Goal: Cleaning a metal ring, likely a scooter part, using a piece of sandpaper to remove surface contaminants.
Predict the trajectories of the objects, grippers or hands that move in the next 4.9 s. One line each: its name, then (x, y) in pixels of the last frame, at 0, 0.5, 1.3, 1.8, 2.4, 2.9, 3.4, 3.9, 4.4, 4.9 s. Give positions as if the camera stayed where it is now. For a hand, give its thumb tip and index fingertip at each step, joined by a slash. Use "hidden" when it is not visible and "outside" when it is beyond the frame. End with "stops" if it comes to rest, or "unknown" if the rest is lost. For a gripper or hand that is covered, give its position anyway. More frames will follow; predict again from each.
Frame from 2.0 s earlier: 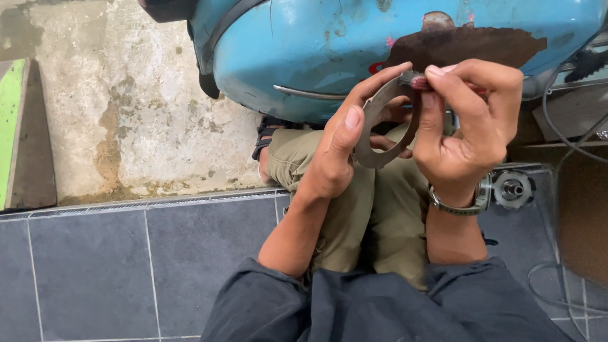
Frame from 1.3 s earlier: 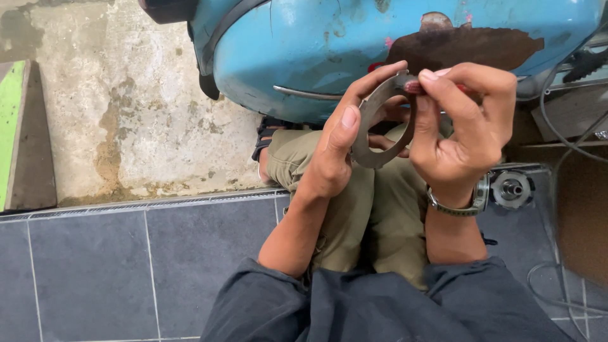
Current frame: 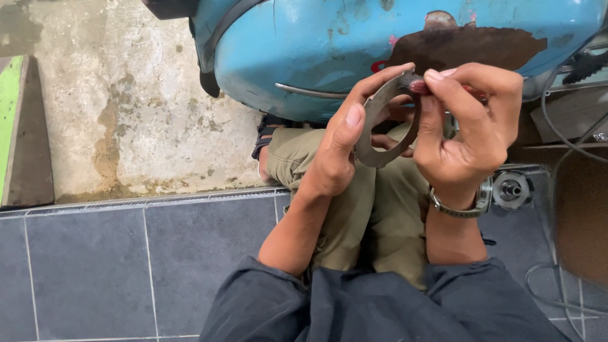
right hand: (434, 83)/(429, 74) (433, 84)/(428, 71) (433, 85)/(428, 75) (434, 90)/(428, 78) (428, 97)/(420, 84) (429, 92)/(424, 81) (437, 83)/(432, 73) (442, 80)/(434, 68) (431, 89)/(429, 76) (426, 101)/(421, 85)

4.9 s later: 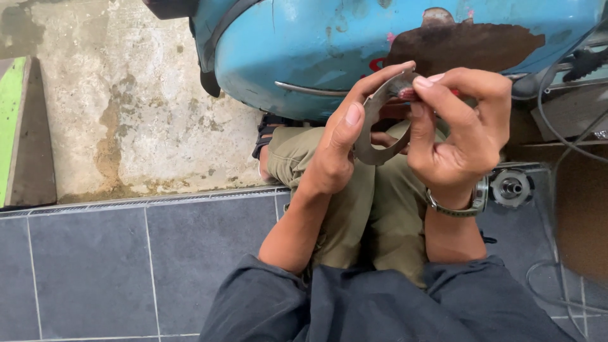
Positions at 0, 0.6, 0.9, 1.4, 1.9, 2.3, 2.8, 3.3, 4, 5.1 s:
right hand: (423, 97)/(418, 81) (426, 87)/(421, 76) (430, 84)/(425, 73) (426, 89)/(420, 78) (425, 91)/(421, 77) (432, 84)/(429, 71) (426, 89)/(423, 77) stops

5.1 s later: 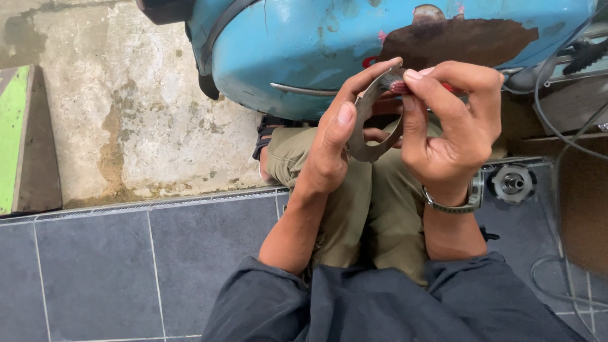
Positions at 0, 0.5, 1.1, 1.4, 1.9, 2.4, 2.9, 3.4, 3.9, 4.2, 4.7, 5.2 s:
flat metal ring: (378, 114) (378, 115) (379, 115) (379, 115) (379, 114) (377, 115) (377, 115) (376, 124) (372, 131) stops
left hand: (353, 105)/(394, 63) (353, 105)/(394, 62) (354, 106)/(395, 63) (355, 107)/(395, 62) (355, 109)/(394, 64) (352, 107)/(397, 64) (347, 107)/(400, 65) (338, 117)/(401, 76) (340, 123)/(398, 82) (340, 122)/(398, 83) (343, 119)/(398, 82) (345, 121)/(399, 84)
right hand: (414, 89)/(409, 76) (414, 91)/(410, 76) (413, 88)/(411, 75) (413, 91)/(410, 79) (413, 92)/(409, 80) (416, 89)/(413, 74) (426, 79)/(422, 69) (432, 85)/(423, 76) (431, 89)/(419, 82) (431, 88)/(422, 79) (435, 88)/(421, 79) (436, 89)/(423, 79)

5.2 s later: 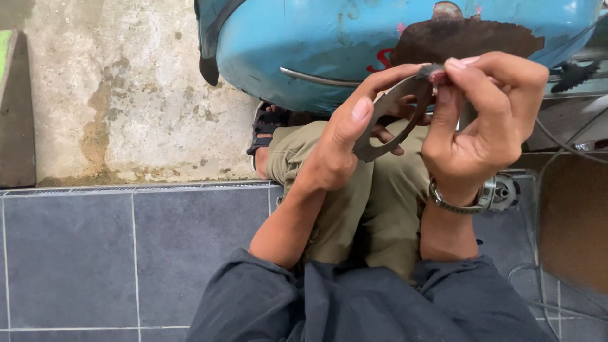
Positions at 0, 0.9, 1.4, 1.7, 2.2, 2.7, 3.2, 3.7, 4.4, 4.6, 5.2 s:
right hand: (459, 75)/(449, 63) (452, 80)/(441, 68) (454, 77)/(445, 64) (447, 83)/(439, 71) (452, 80)/(442, 67) (451, 76)/(440, 69) (461, 75)/(444, 64) (456, 75)/(440, 67) (451, 77)/(438, 70) (447, 79)/(434, 71) (456, 75)/(443, 63)

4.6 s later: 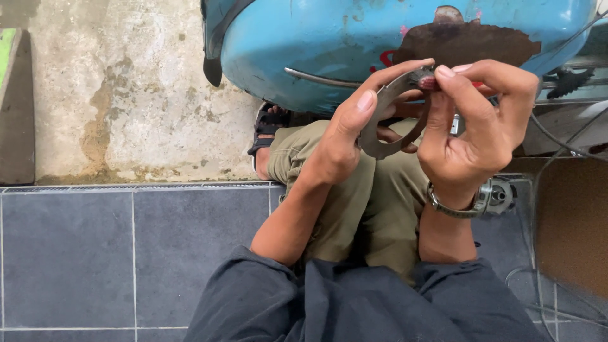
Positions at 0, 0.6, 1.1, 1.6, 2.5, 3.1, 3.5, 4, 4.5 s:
red toothbrush: (471, 85) (480, 79) (481, 76) (480, 80) (481, 78) (474, 84) (479, 80) (476, 85) (472, 86)
right hand: (450, 79)/(438, 71) (459, 76)/(447, 63) (465, 72)/(449, 61) (460, 77)/(446, 66) (464, 75)/(449, 64) (451, 78)/(440, 71) (462, 77)/(448, 66) (452, 78)/(442, 72) (448, 79)/(438, 72)

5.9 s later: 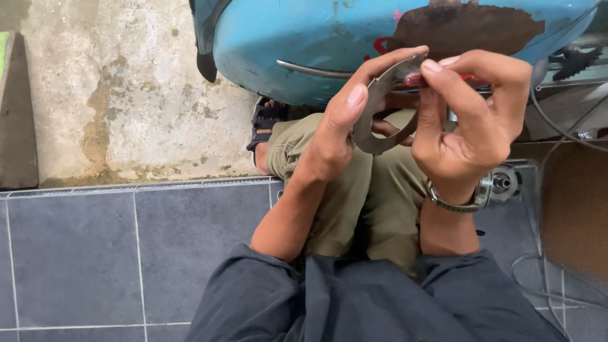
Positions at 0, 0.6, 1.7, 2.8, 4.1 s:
flat metal ring: (389, 105) (391, 105) (393, 107) (409, 94) (440, 41)
red toothbrush: (462, 77) (460, 78) (466, 77) (493, 49) outside
left hand: (366, 86)/(420, 49) (368, 87)/(423, 52) (371, 93)/(422, 57) (388, 84)/(427, 39) (431, 16)/outside
right hand: (438, 75)/(425, 65) (436, 77)/(423, 67) (444, 78)/(433, 66) (457, 50)/(456, 35) outside

